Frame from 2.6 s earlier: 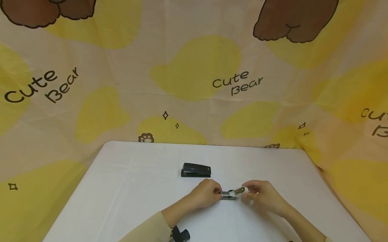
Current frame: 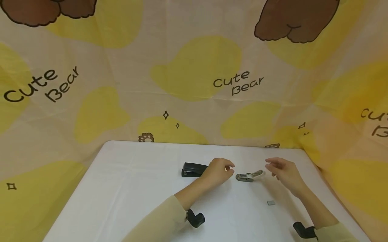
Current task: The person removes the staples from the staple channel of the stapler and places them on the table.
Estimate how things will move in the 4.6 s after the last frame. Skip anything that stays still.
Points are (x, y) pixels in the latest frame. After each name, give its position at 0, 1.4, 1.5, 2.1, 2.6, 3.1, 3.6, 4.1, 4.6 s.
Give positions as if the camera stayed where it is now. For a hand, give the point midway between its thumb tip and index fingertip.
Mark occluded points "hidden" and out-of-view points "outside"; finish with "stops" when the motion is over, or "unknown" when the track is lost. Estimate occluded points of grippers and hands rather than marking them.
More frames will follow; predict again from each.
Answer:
black stapler: (195, 170) (195, 170) (195, 170) (195, 170) (195, 170) (197, 170) (197, 172) (198, 175) (199, 179)
left hand: (232, 170) (187, 160) (185, 161) (182, 165) (185, 166) (185, 168) (185, 170) (186, 173) (187, 177)
right hand: (264, 163) (232, 162) (229, 162) (215, 165) (209, 168) (206, 172) (206, 173) (208, 177) (209, 181)

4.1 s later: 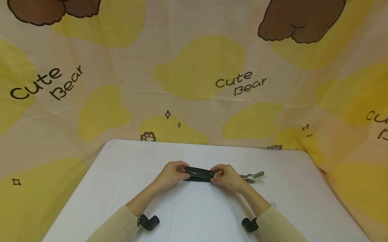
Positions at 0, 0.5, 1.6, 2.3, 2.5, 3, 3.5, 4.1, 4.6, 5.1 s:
black stapler: (199, 175) (200, 179) (205, 190) (209, 197) (209, 198) (211, 200) (210, 200) (208, 198) stops
left hand: (187, 173) (188, 177) (192, 189) (195, 196) (196, 197) (196, 198) (194, 198) (194, 200) stops
right hand: (208, 177) (210, 181) (216, 195) (220, 201) (220, 202) (221, 204) (212, 197) (199, 200) stops

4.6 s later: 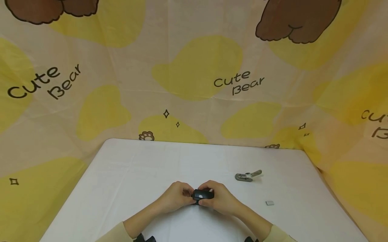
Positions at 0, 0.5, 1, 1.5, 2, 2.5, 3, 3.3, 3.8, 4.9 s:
black stapler: (206, 196) (206, 196) (207, 196) (207, 196) (209, 197) (209, 198) (210, 198) (211, 199) (212, 199) (214, 200)
right hand: (196, 197) (196, 197) (197, 197) (199, 195) (201, 194) (202, 193) (206, 192) (208, 193) (212, 192) (221, 193)

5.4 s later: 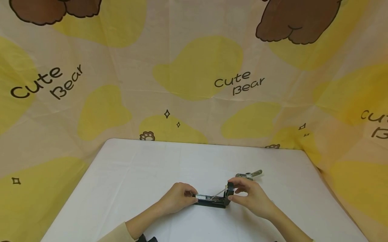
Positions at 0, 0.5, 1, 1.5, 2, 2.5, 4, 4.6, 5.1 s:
black stapler: (216, 200) (217, 200) (223, 199) (224, 199) (224, 199) (225, 199) (222, 200) (218, 200) (224, 198)
right hand: (226, 191) (230, 192) (240, 195) (244, 196) (245, 199) (245, 197) (228, 188) (217, 192) (210, 198)

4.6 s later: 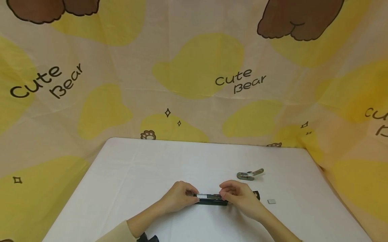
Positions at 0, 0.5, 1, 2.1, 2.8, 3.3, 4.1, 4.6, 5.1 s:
long silver staple strip: (202, 196) (202, 196) (202, 196) (202, 196) (201, 196) (201, 196) (208, 193) (218, 191) (229, 191)
right hand: (218, 191) (211, 197) (206, 202) (204, 200) (200, 197) (201, 198) (210, 196) (220, 195) (230, 194)

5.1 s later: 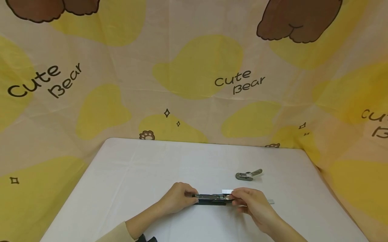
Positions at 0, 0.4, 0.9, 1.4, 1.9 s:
long silver staple strip: (228, 192) (238, 193) (253, 194) (265, 198) (272, 204)
right hand: (229, 195) (240, 196) (255, 196) (267, 199) (273, 204)

